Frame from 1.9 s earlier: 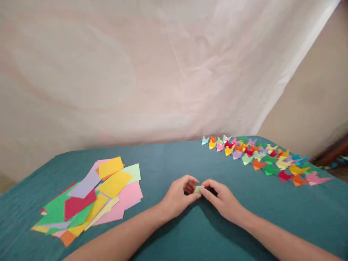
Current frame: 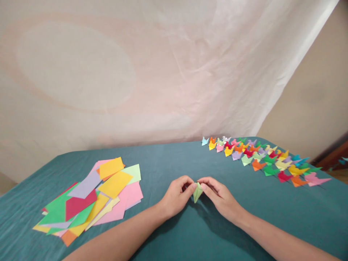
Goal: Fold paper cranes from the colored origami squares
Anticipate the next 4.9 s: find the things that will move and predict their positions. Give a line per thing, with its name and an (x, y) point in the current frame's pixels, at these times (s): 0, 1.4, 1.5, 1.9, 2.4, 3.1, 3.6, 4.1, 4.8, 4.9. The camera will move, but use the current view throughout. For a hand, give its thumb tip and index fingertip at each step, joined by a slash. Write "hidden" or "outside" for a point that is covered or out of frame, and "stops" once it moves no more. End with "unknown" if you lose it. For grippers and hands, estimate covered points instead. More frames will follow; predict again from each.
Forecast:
light green folded origami paper: (197, 191) (196, 188) (195, 187) (193, 185) stops
left hand: (196, 185)/(196, 191) (194, 181)/(193, 187) (193, 180)/(191, 185) (192, 178)/(189, 182) (195, 181)/(193, 184) (190, 181)/(191, 175) (189, 184)/(191, 182) (189, 188)/(197, 185) stops
right hand: (202, 186)/(198, 187) (199, 191)/(195, 188) (198, 189)/(195, 187) (197, 184)/(199, 189) (196, 185)/(198, 191) (200, 182)/(199, 182) (199, 187)/(196, 187) (202, 187)/(196, 184) (203, 193)/(197, 194) (203, 193)/(197, 194)

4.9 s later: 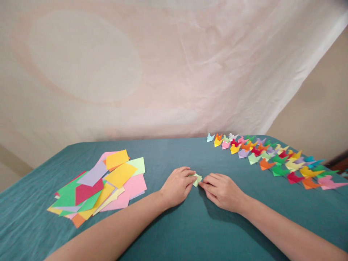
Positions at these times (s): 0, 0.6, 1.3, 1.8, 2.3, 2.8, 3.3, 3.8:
left hand: (192, 184)/(200, 182) (195, 183)/(201, 177) (195, 183)/(198, 177) stops
right hand: (207, 189)/(200, 189) (205, 186)/(198, 184) (205, 187)/(197, 182) (200, 190)/(194, 181) (203, 186)/(196, 184) (204, 176)/(200, 172) (200, 175)/(196, 175) (199, 175)/(196, 174)

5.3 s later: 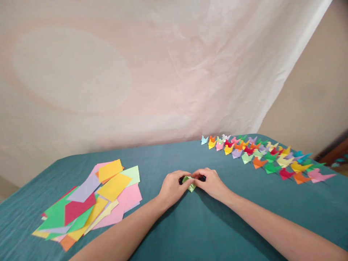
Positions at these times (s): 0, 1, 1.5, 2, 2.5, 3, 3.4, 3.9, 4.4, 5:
left hand: (192, 180)/(193, 177) (190, 178)/(195, 177) (191, 177)/(196, 178) (195, 187)/(196, 178) (193, 185)/(196, 179) (193, 186)/(196, 182) stops
right hand: (193, 180)/(192, 179) (193, 179)/(191, 180) (193, 180)/(192, 180) (192, 180)/(192, 180) (193, 181)/(193, 181) (195, 181)/(194, 182) (200, 181)/(198, 184) (198, 186)/(196, 186) (197, 186)/(197, 187) (201, 185)/(197, 185)

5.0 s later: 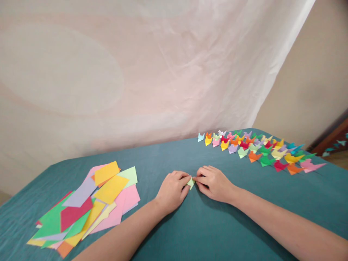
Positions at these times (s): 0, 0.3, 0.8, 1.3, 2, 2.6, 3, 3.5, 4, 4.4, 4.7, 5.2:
left hand: (189, 186)/(194, 180) (190, 189)/(194, 181) (194, 194)/(194, 182) (194, 195)/(195, 181) (194, 196)/(195, 182) (194, 199)/(193, 183) (193, 199)/(194, 184) (192, 201)/(193, 192) (191, 207)/(194, 194) (190, 212)/(195, 194) (188, 214)/(195, 196) (187, 215)/(195, 196)
right hand: (199, 183)/(194, 183) (199, 183)/(195, 184) (199, 182)/(192, 182) (199, 186)/(193, 188) (199, 188)/(192, 190) (198, 184)/(193, 184) (197, 184)/(194, 184) (198, 185)/(195, 184) (198, 189)/(197, 190) (199, 191)/(197, 193) (199, 190)/(196, 191) (200, 191)/(193, 193)

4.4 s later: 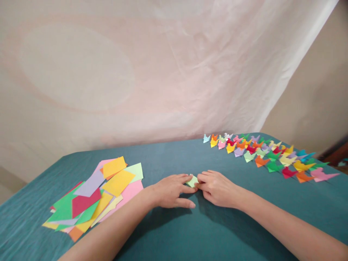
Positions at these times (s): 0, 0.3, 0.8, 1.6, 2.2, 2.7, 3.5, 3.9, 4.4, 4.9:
left hand: (194, 209)/(199, 193) (192, 212)/(200, 195) (191, 213)/(200, 195) (189, 184)/(192, 183) (189, 185)/(192, 183) (189, 185)/(192, 182) (189, 183)/(192, 180) (189, 183)/(192, 179) (184, 179)/(191, 178) (186, 179)/(191, 178)
right hand: (203, 190)/(201, 192) (203, 189)/(200, 191) (204, 190)/(197, 192) (203, 192)/(194, 192) (205, 189)/(195, 190) (200, 183)/(191, 179) (197, 182)/(191, 178) (194, 179)/(190, 178) (192, 177)/(190, 177) (192, 177)/(190, 177)

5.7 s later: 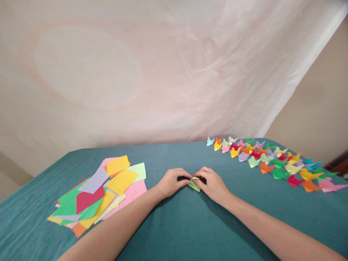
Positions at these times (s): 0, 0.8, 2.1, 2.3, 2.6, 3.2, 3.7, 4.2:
right hand: (195, 179)/(193, 180) (196, 180)/(193, 178) (200, 184)/(194, 181) (200, 184)/(194, 181) (200, 185)/(194, 180) (196, 182)/(196, 182) stops

